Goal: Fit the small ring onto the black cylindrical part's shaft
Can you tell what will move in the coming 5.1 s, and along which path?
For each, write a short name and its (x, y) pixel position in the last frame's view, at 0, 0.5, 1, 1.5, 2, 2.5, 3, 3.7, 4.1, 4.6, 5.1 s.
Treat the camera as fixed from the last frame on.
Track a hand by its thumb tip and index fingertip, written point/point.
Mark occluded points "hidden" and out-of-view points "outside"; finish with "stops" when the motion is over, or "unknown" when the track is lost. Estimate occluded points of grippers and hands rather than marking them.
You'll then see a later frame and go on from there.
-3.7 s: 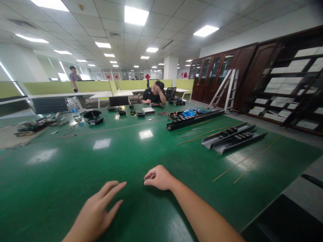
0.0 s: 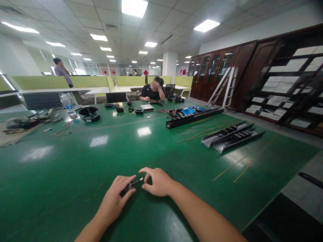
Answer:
left hand: (133, 189)/(136, 177) (134, 192)/(135, 185) (135, 191)/(135, 184) (135, 192)/(136, 185) (135, 193)/(135, 185) (136, 192)/(136, 184) (133, 189)/(133, 182) (132, 192)/(135, 185) (134, 191)/(134, 186) stops
right hand: (144, 188)/(138, 174) (141, 192)/(138, 182) (142, 193)/(138, 184) (141, 193)/(138, 185) (142, 192)/(138, 184) (142, 191)/(137, 184) (142, 191)/(137, 178) (139, 195)/(136, 184) (139, 192)/(136, 186) stops

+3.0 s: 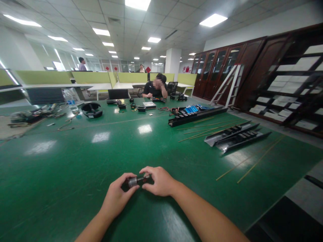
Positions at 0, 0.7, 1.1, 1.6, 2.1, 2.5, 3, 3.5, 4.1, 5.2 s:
right hand: (144, 188)/(140, 175) (142, 191)/(139, 181) stops

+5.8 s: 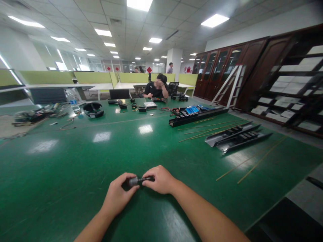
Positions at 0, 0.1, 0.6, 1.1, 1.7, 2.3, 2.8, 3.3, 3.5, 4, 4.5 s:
small dark ring: (144, 179) (144, 179) (145, 178) (146, 178) (147, 177) (149, 176) (150, 175) stops
right hand: (143, 184)/(142, 181) (144, 184)/(142, 181) (144, 183)/(143, 180) (144, 182)/(143, 180) (145, 182)/(144, 179) (146, 181)/(145, 179) (147, 181)/(145, 178) stops

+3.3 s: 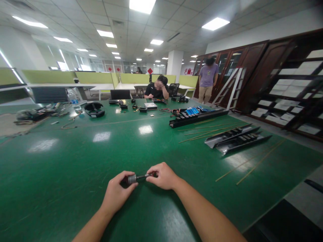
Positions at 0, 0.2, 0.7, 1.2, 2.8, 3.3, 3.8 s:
right hand: (148, 179)/(146, 177) (148, 179)/(146, 176) (148, 179)/(147, 176) (148, 178)/(147, 176) (149, 179)/(148, 176) (148, 179)/(147, 177) (148, 183)/(150, 184)

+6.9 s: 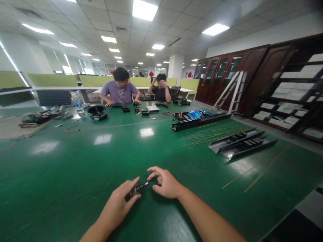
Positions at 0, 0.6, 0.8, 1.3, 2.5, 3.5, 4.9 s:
left hand: (138, 195)/(140, 179) (138, 194)/(139, 187) (139, 194)/(139, 187) (136, 193)/(136, 186) (138, 196)/(139, 187) stops
right hand: (155, 189)/(148, 172) (146, 198)/(142, 183) (146, 198)/(142, 184) (145, 197)/(143, 182) (142, 195)/(140, 189) stops

